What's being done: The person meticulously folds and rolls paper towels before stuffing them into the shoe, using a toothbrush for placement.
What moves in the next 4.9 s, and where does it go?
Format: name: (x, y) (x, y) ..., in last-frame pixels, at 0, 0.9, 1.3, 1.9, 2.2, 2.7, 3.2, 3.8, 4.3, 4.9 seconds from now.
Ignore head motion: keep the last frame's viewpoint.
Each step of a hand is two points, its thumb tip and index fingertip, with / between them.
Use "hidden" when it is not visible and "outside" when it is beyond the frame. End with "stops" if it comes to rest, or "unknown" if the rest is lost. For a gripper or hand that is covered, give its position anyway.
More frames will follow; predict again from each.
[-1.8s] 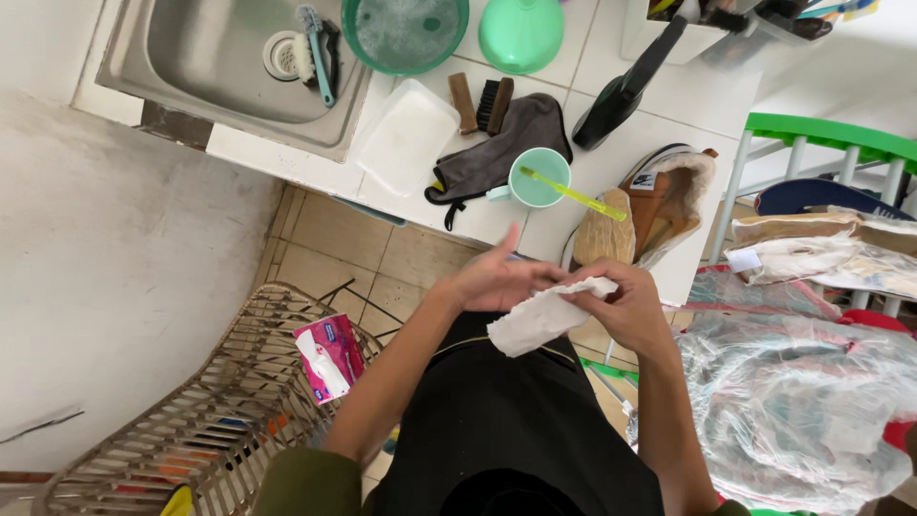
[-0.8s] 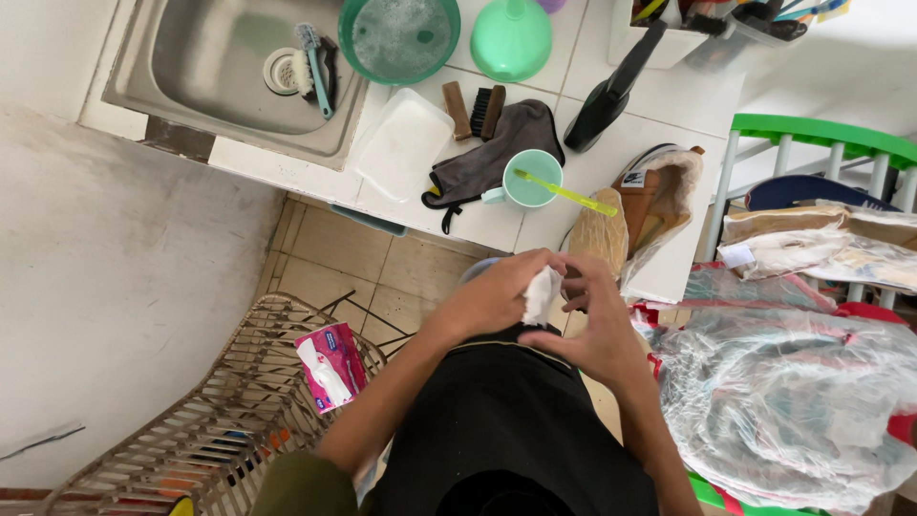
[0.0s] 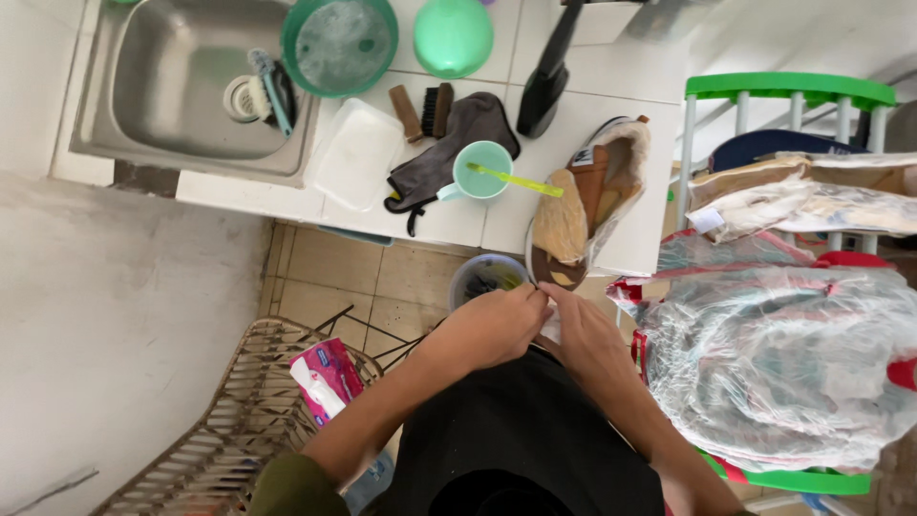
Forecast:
brown and navy sneaker: (587, 201) (587, 201) (587, 201) (587, 201) (587, 201) (587, 201) (587, 201) (587, 201) (587, 201) (591, 179)
white paper towel: (550, 321) (658, 295) (668, 276) (662, 260) (686, 263) (669, 266) (625, 279) (633, 271) (620, 213) (615, 222)
small white paper towel piece: hidden hidden hidden hidden hidden hidden hidden (676, 272) (649, 168) (627, 146)
left hand: (539, 318)/(531, 315) (689, 311)/(663, 297) (690, 281)/(678, 271) (669, 265)/(655, 253) (692, 254)/(685, 251) (665, 259)/(692, 240) (609, 267)/(646, 266) (640, 286)/(640, 276) (653, 211)/(639, 209) (644, 219)/(638, 215)
right hand: (533, 329)/(543, 283) (656, 321)/(661, 275) (674, 288)/(692, 266) (692, 259)/(699, 250) (699, 248)/(704, 226) (675, 277)/(685, 253) (666, 298)/(656, 284) (657, 278)/(668, 264) (646, 166)/(643, 158) (631, 156)/(628, 149)

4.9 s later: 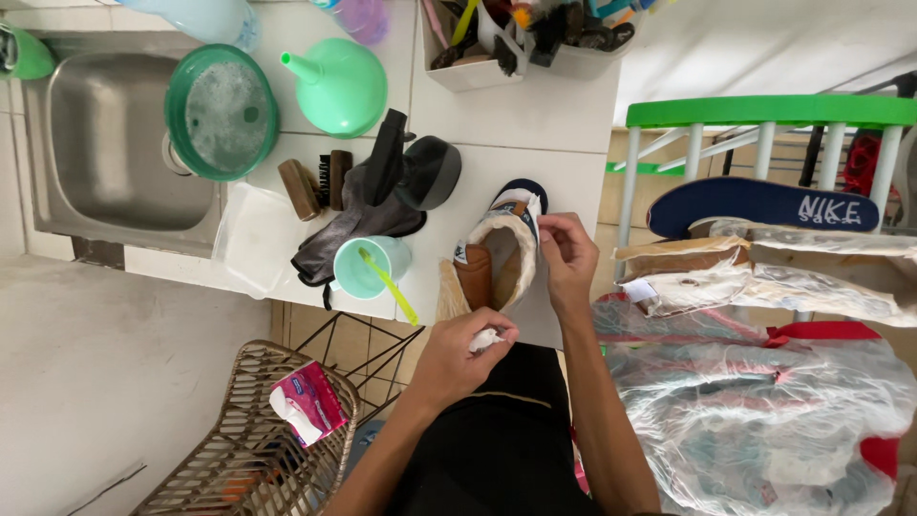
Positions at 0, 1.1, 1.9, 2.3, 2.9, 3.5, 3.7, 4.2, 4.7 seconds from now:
brown and navy sneaker: (494, 254) (474, 343) (361, 414) (321, 405) (341, 331) (342, 325) (326, 335) stops
yellow-green toothbrush: (390, 287) (390, 287) (390, 287) (390, 287) (390, 287) (391, 272) (393, 298) (374, 391) (407, 287)
white paper towel: (486, 340) hidden (230, 449) hidden hidden hidden hidden hidden hidden
small white paper towel piece: (534, 215) (558, 292) (452, 383) (393, 434) (416, 354) (413, 341) (395, 351) stops
left hand: (519, 336)/(514, 328) (403, 371)/(432, 350) outside/(291, 393) (270, 481)/(261, 372) (341, 347)/(323, 306) (331, 338)/(323, 301) (317, 351)/(315, 317) (306, 341)/(313, 305) (304, 346)/(313, 314)
right hand: (537, 228)/(535, 218) (576, 261)/(569, 266) (511, 374)/(487, 353) (436, 379)/(414, 343) (424, 346)/(419, 341) (401, 280)/(415, 271) (409, 307)/(416, 300) (392, 392)/(389, 389) (422, 300)/(433, 292)

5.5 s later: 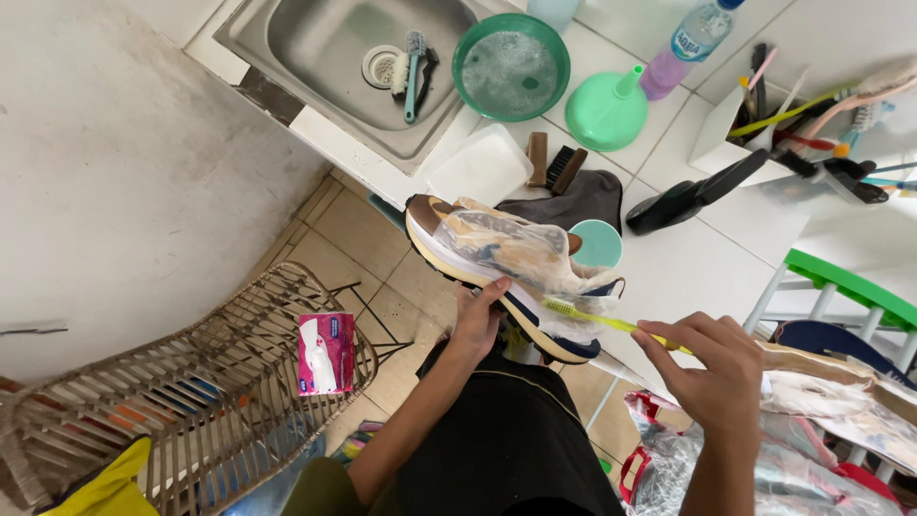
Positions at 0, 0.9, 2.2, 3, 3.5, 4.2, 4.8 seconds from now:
brown and navy sneaker: (510, 275) (509, 278) (497, 278) (483, 281) (486, 285) (484, 288) (499, 301)
yellow-green toothbrush: (616, 324) (623, 343) (689, 298) (640, 330) (622, 347) (604, 336) (741, 373)
small white paper towel piece: (576, 318) (575, 318) (563, 313) (542, 320) (547, 323) (545, 324) (563, 352)
left hand: (507, 281)/(492, 259) (502, 280)/(495, 263) (485, 273)/(483, 279) (471, 269)/(469, 285) (477, 274)/(475, 288) (475, 292)/(476, 279) (491, 307)/(498, 289)
right hand: (635, 330)/(641, 331) (640, 353)/(642, 340) (693, 317)/(707, 308) (647, 331)/(645, 322) (648, 346)/(653, 334) (642, 347)/(649, 334) (754, 384)/(731, 344)

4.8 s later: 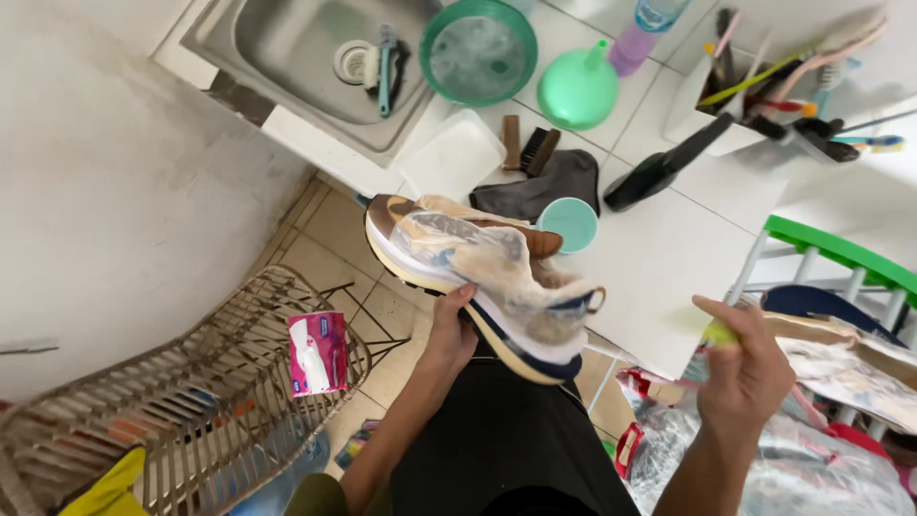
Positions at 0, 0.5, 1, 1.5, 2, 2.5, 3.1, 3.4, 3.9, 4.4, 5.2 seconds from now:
brown and navy sneaker: (481, 284) (656, 330) (629, 341) (636, 286) (654, 279) stops
yellow-green toothbrush: (716, 333) (712, 385) (709, 422) (685, 359) (603, 254) (601, 246) (594, 226) stops
white paper towel: hidden hidden hidden (481, 311) (487, 303) (536, 304) (601, 333) (630, 345) (654, 382) (692, 396) (678, 396)
small white paper towel piece: (547, 330) (674, 405) (616, 381) hidden hidden hidden hidden hidden hidden hidden hidden
left hand: (472, 289)/(480, 273) (658, 290)/(650, 328) (620, 321)/(601, 329) (488, 296)/(506, 297) (492, 291)/(509, 282) (545, 292)/(547, 281) (589, 311)/(609, 303) (622, 349)/(627, 313) (623, 397)/(657, 342) (693, 403)/(695, 374) (681, 402)/(669, 367)
right hand: (728, 342)/(706, 305) (711, 395)/(647, 360) (660, 409)/(643, 380) (633, 351)/(629, 346) (618, 272)/(631, 310) (612, 254)/(626, 240) (595, 346)/(623, 323) (650, 357)/(662, 353) (691, 384)/(701, 377) (720, 404)/(688, 376) (695, 398)/(688, 372)

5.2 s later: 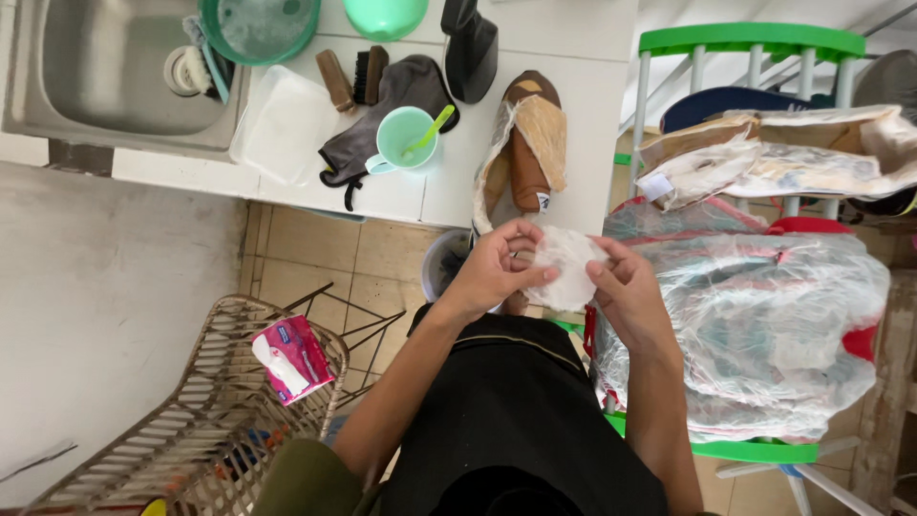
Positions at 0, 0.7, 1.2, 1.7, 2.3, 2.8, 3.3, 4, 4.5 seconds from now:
brown and navy sneaker: (523, 153) (523, 153) (523, 153) (523, 153) (523, 153) (523, 153) (523, 153) (486, 198) (465, 202)
white paper towel: (565, 268) (545, 291) (541, 308) (521, 272) (506, 257) (503, 261) (500, 259) (458, 239) (431, 224)
left hand: (558, 274)/(543, 243) (517, 275)/(537, 279) (515, 310)/(525, 283) (519, 294)/(475, 259) (494, 261)/(471, 253) (490, 259)/(466, 243) (510, 298)/(453, 227) (476, 270)/(428, 210) (439, 255)/(413, 214)
right hand: (583, 263)/(577, 240) (576, 285)/(569, 297) (550, 307)/(553, 296) (528, 275)/(533, 266) (521, 248)/(534, 237) (522, 242)/(530, 234) (520, 248)/(525, 240) (478, 270)/(496, 263) (419, 130)/(425, 113)

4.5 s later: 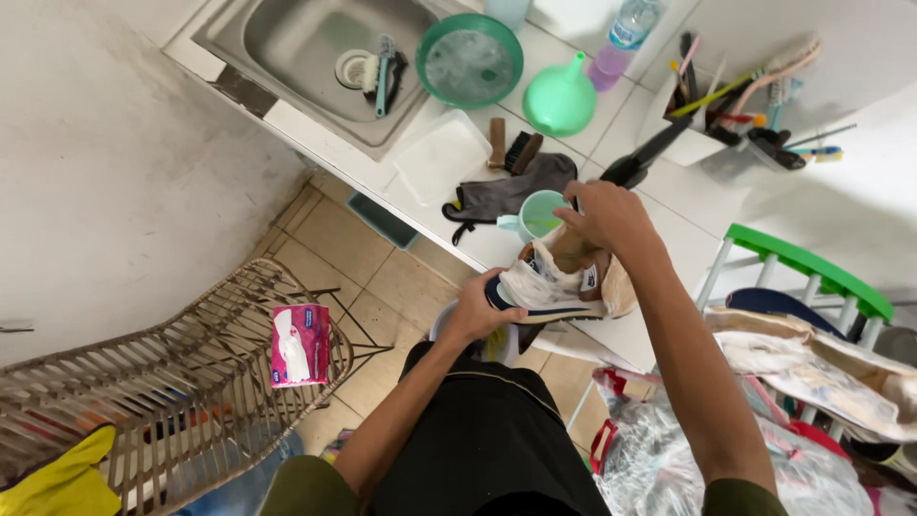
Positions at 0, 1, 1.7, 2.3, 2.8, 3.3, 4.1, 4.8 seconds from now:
brown and navy sneaker: (562, 282) (560, 278) (563, 266) (564, 265) (566, 261) (565, 266) (570, 272) (571, 270)
yellow-green toothbrush: (556, 216) (570, 207) (597, 296) (594, 291) (571, 199) (575, 198) (565, 286) (578, 308)
white paper towel: (527, 287) (520, 284) (523, 267) stops
left hand: (526, 316)/(511, 271) (516, 314)/(511, 266) (522, 293)/(515, 258) (522, 289)/(516, 258) (523, 289)/(518, 261) (516, 290)/(510, 261) (528, 304)/(523, 259) (522, 297)/(520, 264)
right hand: (562, 212)/(569, 201) (579, 204)/(580, 202) (621, 311)/(622, 298) (624, 305)/(623, 294) (594, 202)/(587, 199) (593, 206)/(587, 199) (592, 307)/(588, 295) (601, 322)/(605, 313)

